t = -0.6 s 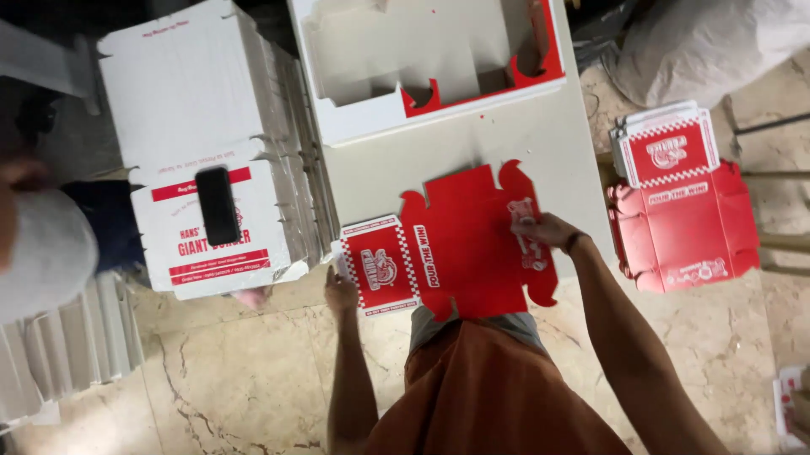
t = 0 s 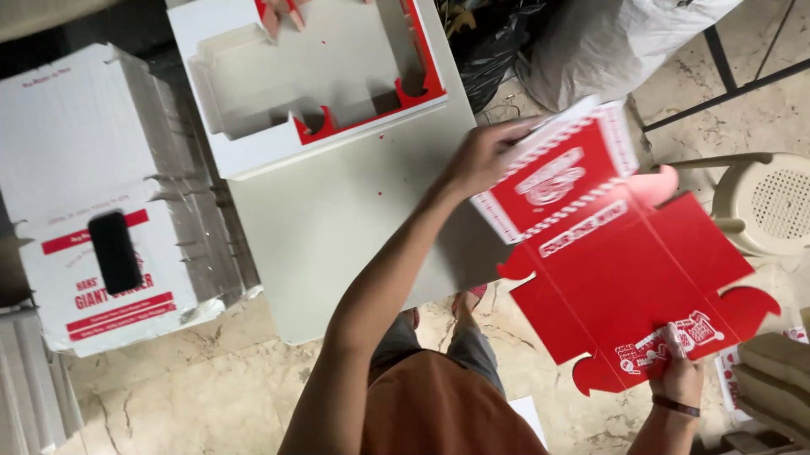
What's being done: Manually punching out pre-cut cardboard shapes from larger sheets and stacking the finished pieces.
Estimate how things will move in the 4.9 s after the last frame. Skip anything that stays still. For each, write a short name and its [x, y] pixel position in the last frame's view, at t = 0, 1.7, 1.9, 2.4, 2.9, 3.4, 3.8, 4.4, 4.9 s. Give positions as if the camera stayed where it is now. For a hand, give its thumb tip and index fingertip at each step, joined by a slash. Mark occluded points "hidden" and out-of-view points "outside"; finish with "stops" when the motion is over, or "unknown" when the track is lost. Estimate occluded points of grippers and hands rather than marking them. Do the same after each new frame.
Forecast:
red printed cardboard box blank: [607, 259] [593, 190] stops
left hand: [523, 147]/[536, 124] [400, 152]/[361, 136] [436, 144]/[400, 125] [451, 150]/[429, 119] [444, 145]/[441, 123] [466, 141]/[464, 125] [442, 171]/[416, 148] [501, 143]/[490, 107] [498, 191]/[494, 167]
right hand: [663, 325]/[667, 320] [545, 152]/[540, 146] [480, 96]/[477, 98] [500, 93]/[482, 93] [506, 98]/[486, 97] [510, 100]/[490, 101] [516, 119]/[496, 116] [510, 107]/[491, 104] [515, 134]/[504, 135]

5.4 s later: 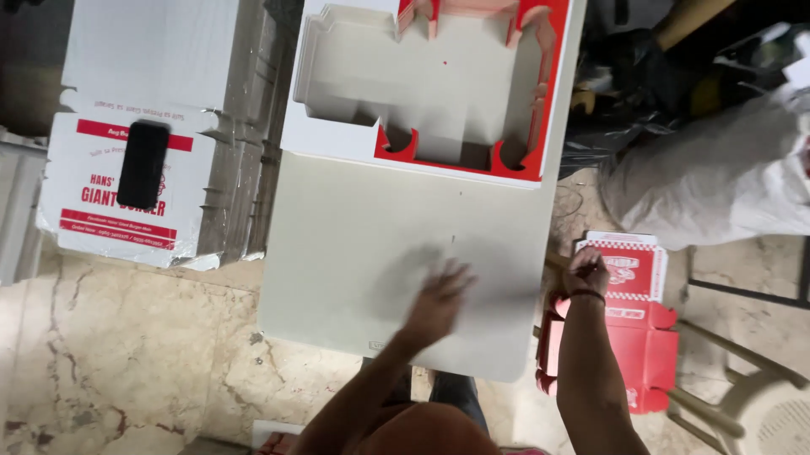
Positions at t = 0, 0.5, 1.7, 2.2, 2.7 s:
left hand: [461, 298]/[478, 281] outside/[243, 448] [273, 344]/[281, 328] [381, 392]/[426, 378] [344, 379]/[356, 344]
right hand: [602, 251]/[599, 256] [601, 100]/[610, 107] [424, 406]/[429, 393] [536, 321]/[541, 332] [771, 436]/[761, 433]

